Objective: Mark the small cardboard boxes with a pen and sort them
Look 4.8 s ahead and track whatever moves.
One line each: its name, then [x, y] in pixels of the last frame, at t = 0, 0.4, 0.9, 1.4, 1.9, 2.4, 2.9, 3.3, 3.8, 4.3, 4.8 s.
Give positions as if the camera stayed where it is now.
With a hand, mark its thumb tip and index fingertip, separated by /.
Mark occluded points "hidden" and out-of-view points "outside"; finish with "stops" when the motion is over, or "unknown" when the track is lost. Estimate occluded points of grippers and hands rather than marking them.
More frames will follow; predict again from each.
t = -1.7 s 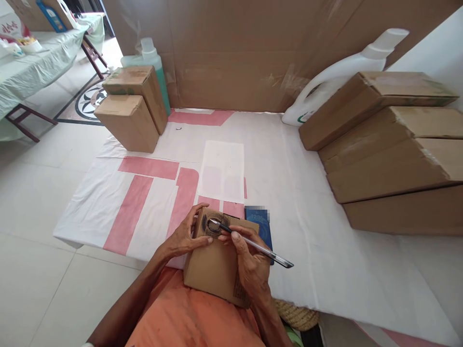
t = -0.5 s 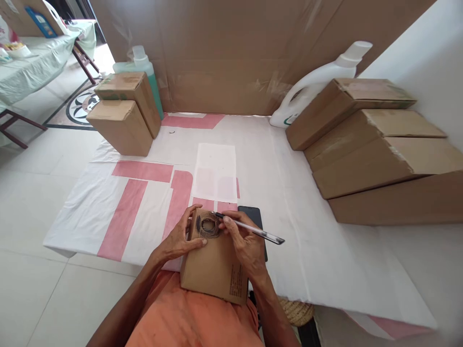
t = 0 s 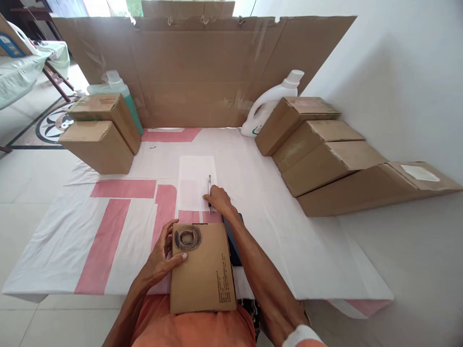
smartphone: [234, 243] [234, 234] [237, 234] [217, 257] [188, 270] [193, 266] [241, 245] [248, 231] stops
flat brown box with black printed text: [202, 267] [201, 262] [202, 264] [194, 280] [219, 260] [219, 257] [205, 267] [207, 266] [206, 262] [196, 275] [202, 253]
left hand: [187, 252]/[177, 221] [186, 249]/[177, 220] [185, 249]/[174, 220] [197, 249]/[186, 218] [190, 243]/[185, 220] [191, 242]/[185, 220] [191, 247]/[181, 220] [191, 245]/[181, 221] [177, 242]/[171, 224] [150, 253]/[173, 237] [176, 256]/[170, 247]
right hand: [203, 192]/[208, 190] [230, 217]/[239, 217] [231, 234]/[231, 232] [226, 246]/[198, 257] [203, 245]/[175, 262] [205, 247]/[177, 260] [259, 230]/[227, 235] [252, 219]/[253, 236] [251, 233]/[255, 225] [215, 301]/[223, 245] [230, 266]/[225, 232]

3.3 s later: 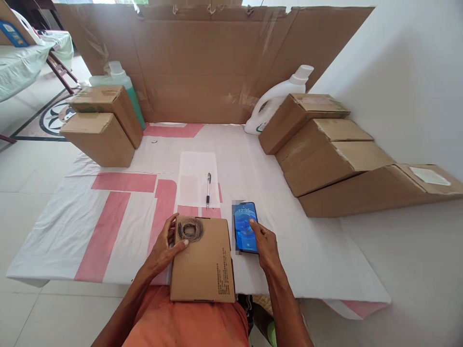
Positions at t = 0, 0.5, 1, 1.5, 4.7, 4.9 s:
flat brown box with black printed text: [203, 259] [201, 253] [191, 277] [219, 258] [355, 232] [355, 232]
plain taped brown box: [98, 140] [98, 140] [98, 140] [98, 140] [166, 213] [163, 211]
left hand: [188, 239]/[179, 216] [175, 236]/[170, 218] [147, 245]/[171, 230] [173, 249]/[168, 240] [152, 228]/[162, 225] [145, 229]/[155, 226]
right hand: [251, 217]/[250, 233] [249, 230]/[253, 222] [210, 294]/[220, 240] [226, 261]/[223, 228] [193, 248]/[191, 222] [192, 249]/[186, 225]

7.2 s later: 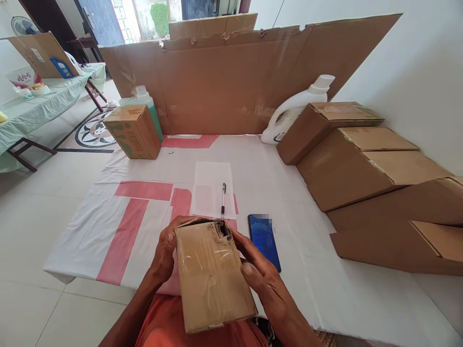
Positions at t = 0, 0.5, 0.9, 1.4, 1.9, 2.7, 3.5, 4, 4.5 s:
smartphone: [264, 242] [264, 242] [264, 242] [264, 242] [264, 242] [264, 242] [262, 238] [279, 269] [230, 291]
plain taped brown box: [212, 275] [203, 287] [207, 293] [199, 288] [204, 292] [197, 292] [198, 288] [203, 288] [184, 292]
left hand: [172, 230]/[198, 221] [203, 236]/[204, 226] [208, 238]/[209, 238] [200, 233]/[202, 229] [203, 235]/[208, 233] [200, 233]/[208, 236] [194, 241]/[196, 229] [199, 242]/[202, 233] [195, 244]/[199, 242]
right hand: [244, 258]/[225, 229] [213, 242]/[210, 234] [218, 239]/[216, 242] [211, 236]/[208, 236] [212, 229]/[206, 239] [209, 233]/[200, 238] [253, 249]/[272, 247] [274, 273]/[259, 264] [263, 270]/[195, 304]

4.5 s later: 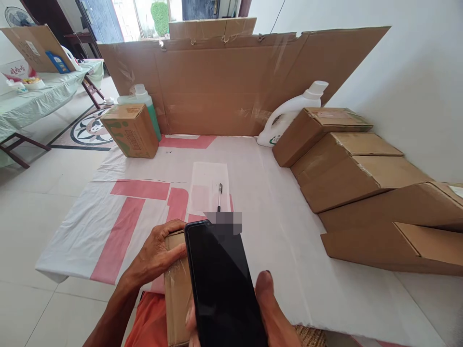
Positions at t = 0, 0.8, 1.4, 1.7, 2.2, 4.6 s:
smartphone: [223, 287] [220, 282] [219, 287] [229, 290] [247, 293] [256, 255]
plain taped brown box: [178, 289] [178, 289] [177, 290] [180, 290] [186, 287] [195, 242]
left hand: [190, 242]/[194, 240] [190, 243]/[187, 246] [191, 241]/[191, 243] [193, 242]/[198, 233] [194, 242]/[196, 233] [171, 259]/[172, 228]
right hand: [255, 267]/[189, 300] [237, 250]/[191, 286] [237, 258]/[189, 292] [248, 262]/[197, 295] [262, 268]/[212, 278] [203, 266]/[200, 245]

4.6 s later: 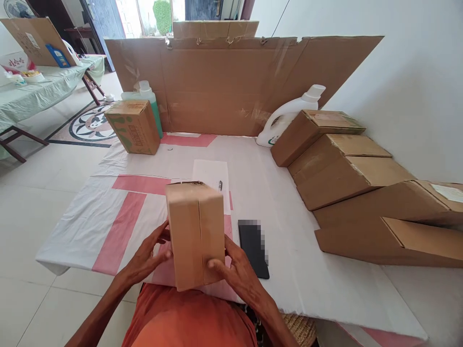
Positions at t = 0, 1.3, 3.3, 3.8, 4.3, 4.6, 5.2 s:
plain taped brown box: [197, 234] [185, 175] hidden hidden hidden hidden [349, 264]
green-printed coconut box: [133, 126] [133, 126] [133, 126] [141, 151] [187, 209] [192, 210] [184, 201]
left hand: [174, 249]/[174, 221] [167, 173]/[173, 177] [115, 131]/[119, 134] [127, 176]/[137, 174] [167, 267]/[160, 242] [171, 270]/[160, 227] [164, 235]/[159, 218]
right hand: [205, 255]/[202, 237] [170, 214]/[201, 191] [149, 150]/[160, 144] [160, 180]/[168, 164] [216, 251]/[218, 230] [226, 232]/[222, 214] [221, 225]/[210, 211]

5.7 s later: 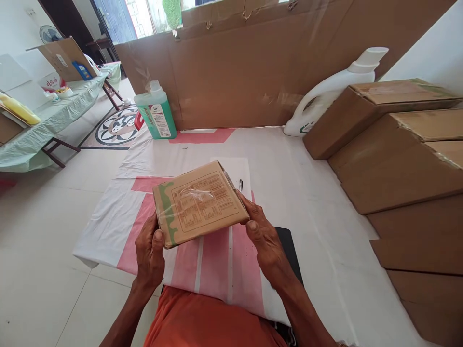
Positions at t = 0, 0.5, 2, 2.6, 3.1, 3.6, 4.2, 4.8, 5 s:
black and clear pen: [241, 185] [241, 185] [241, 185] [241, 185] [241, 185] [241, 185] [313, 215] [271, 242] [286, 242]
green-printed coconut box: [200, 203] [236, 208] [210, 256] [225, 285] [220, 274] [220, 266] [227, 274] [224, 285] [224, 283]
left hand: [159, 227]/[172, 216] [206, 243]/[196, 207] unknown
right hand: [251, 219]/[237, 191] [286, 205]/[262, 186] [226, 220]/[237, 213] [219, 214]/[223, 215] [211, 208]/[212, 214] [240, 190]/[247, 201] [259, 199]/[260, 202] [228, 226]/[223, 227] [240, 224]/[236, 231]

